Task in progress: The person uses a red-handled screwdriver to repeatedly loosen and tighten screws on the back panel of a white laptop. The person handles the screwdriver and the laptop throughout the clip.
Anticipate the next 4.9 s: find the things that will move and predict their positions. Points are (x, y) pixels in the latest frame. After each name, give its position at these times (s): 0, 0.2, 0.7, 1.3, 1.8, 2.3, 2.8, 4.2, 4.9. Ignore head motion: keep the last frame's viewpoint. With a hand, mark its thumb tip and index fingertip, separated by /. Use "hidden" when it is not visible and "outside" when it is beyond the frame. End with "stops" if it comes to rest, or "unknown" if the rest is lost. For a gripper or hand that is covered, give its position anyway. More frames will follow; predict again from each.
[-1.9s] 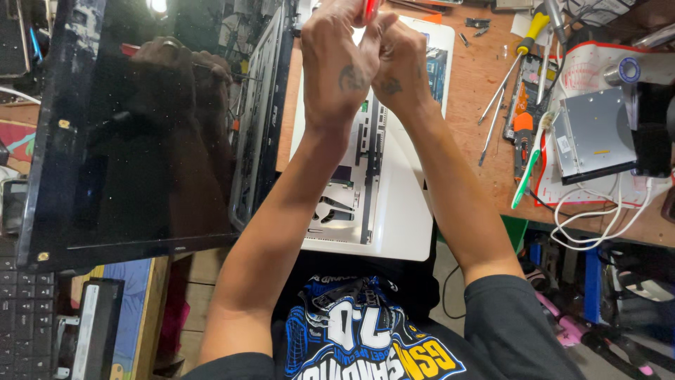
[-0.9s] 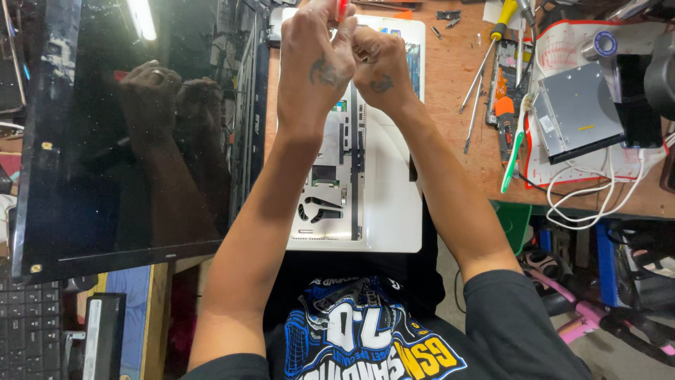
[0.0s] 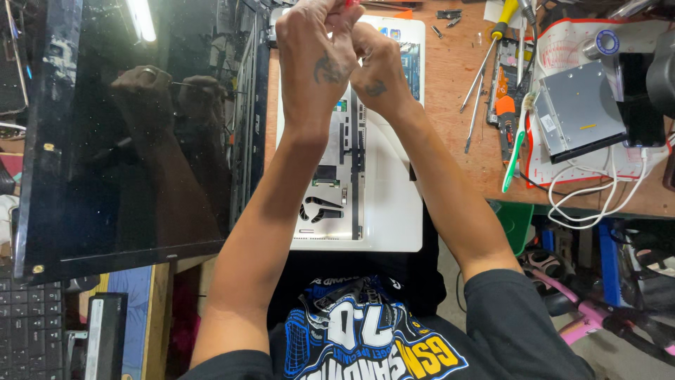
red-handled screwdriver: (346, 6) (353, 10) (343, 10) (421, 41) (487, 68) (526, 125) (569, 138) (468, 3) outside
left hand: (362, 1)/(347, 16) (363, 3)/(350, 12) (359, 1)/(349, 20) (353, 14)/(339, 19) (387, 132)/(385, 111) (393, 157)/(396, 139) (437, 174)/(435, 155) (373, 153)/(355, 121) (374, 157)/(356, 127)
right hand: (344, 49)/(346, 49) (336, 52)/(344, 52) (335, 53)/(354, 57) (338, 47)/(351, 56) (477, 68)/(487, 57) (479, 145)/(489, 137) (491, 152)/(505, 145) (392, 39)/(403, 30) (326, 19)/(332, 14)

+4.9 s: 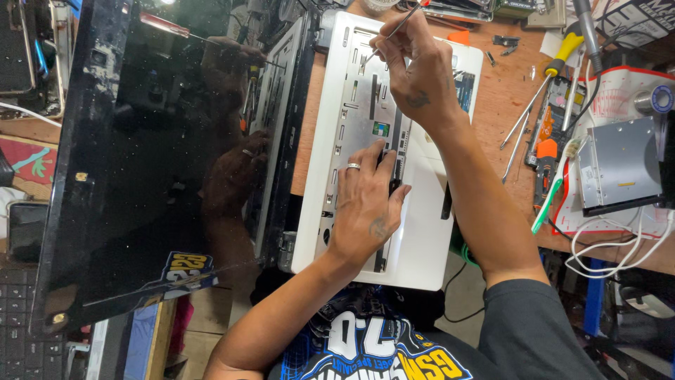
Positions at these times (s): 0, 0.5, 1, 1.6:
red-handled screwdriver: (409, 15) (390, 20) (386, 29) (382, 16)
left hand: (406, 189)/(390, 154) (402, 176)/(389, 145) (366, 77)/(362, 54) (398, 3)/(383, 3)

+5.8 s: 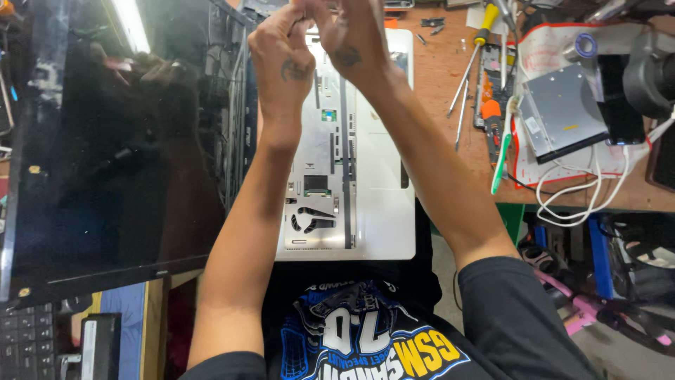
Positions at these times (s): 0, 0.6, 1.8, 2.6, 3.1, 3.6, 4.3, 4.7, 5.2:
red-handled screwdriver: hidden (578, 60) (538, 90) (558, 136) (543, 139) (466, 95) (334, 17) outside outside
left hand: (303, 17)/(312, 5) (388, 97)/(397, 82) (392, 153)/(397, 142) (427, 146)/(428, 117) (416, 139)/(416, 141) (374, 126)/(378, 125) (323, 126)/(310, 101) (328, 130)/(312, 106) (327, 128)/(312, 107)
right hand: outside (563, 57)/(613, 36) (528, 90)/(550, 82) (538, 128)/(586, 122) (517, 131)/(563, 121) (436, 96)/(456, 86) (341, 1)/outside outside outside

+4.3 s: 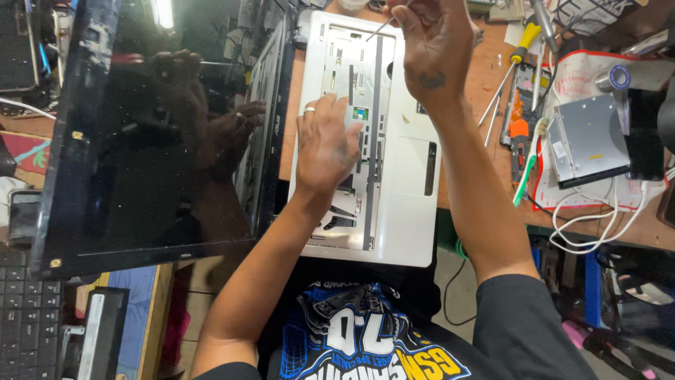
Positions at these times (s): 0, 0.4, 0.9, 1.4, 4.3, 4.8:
red-handled screwdriver: (388, 21) outside outside outside hidden hidden
right hand: (398, 6)/outside outside outside outside (389, 29)/(400, 38) (390, 27)/(403, 45)

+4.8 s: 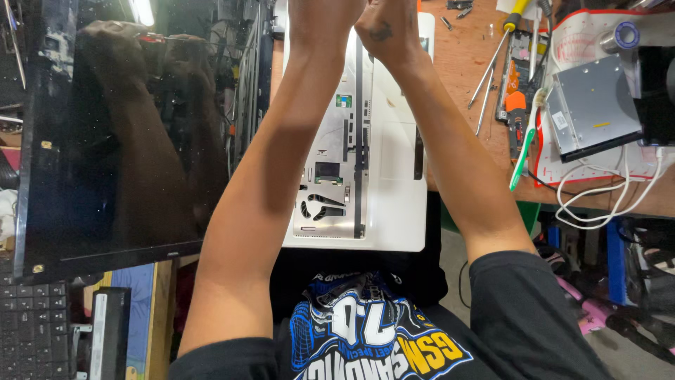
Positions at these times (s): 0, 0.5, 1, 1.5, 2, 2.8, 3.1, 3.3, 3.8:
red-handled screwdriver: hidden hidden (620, 114) (574, 98) (567, 74) (571, 139) (529, 164) (500, 150) (444, 123)
right hand: (369, 13)/(385, 31) outside (567, 109)/(582, 104) (538, 94)/(545, 92) (536, 72)/(540, 72) (516, 128)/(532, 123) (468, 162)/(488, 148) (439, 155)/(450, 145) (384, 141)/(396, 136)

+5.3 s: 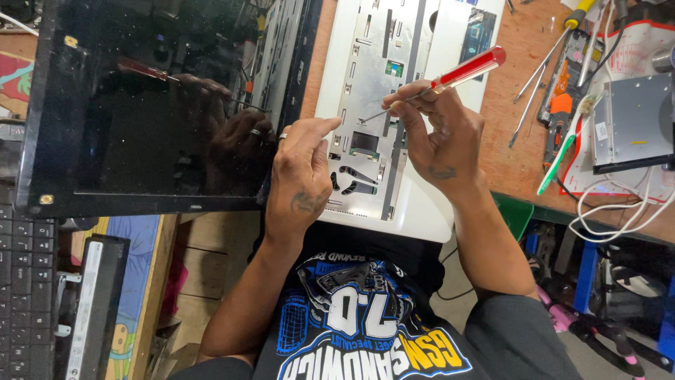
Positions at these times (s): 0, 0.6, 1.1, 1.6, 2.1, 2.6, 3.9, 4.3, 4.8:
red-handled screwdriver: (432, 88) (402, 95) (392, 87) (391, 94) (397, 97) (392, 91) (398, 85) (394, 82) (406, 80)
left hand: (324, 138)/(336, 118) (335, 127)/(348, 103) (404, 105)/(397, 71) (407, 98)/(406, 66) (394, 103)/(411, 73) (392, 100)/(400, 86) (383, 92)/(402, 84) (380, 87)/(394, 71) (396, 251)/(403, 240)
right hand: (401, 101)/(405, 92) (385, 106)/(382, 88) (379, 106)/(380, 86) (369, 112)/(382, 99) (368, 117)/(378, 106) (372, 110)/(381, 99) (402, 79)/(414, 52) (405, 75)/(406, 52) (404, 76)/(408, 47)

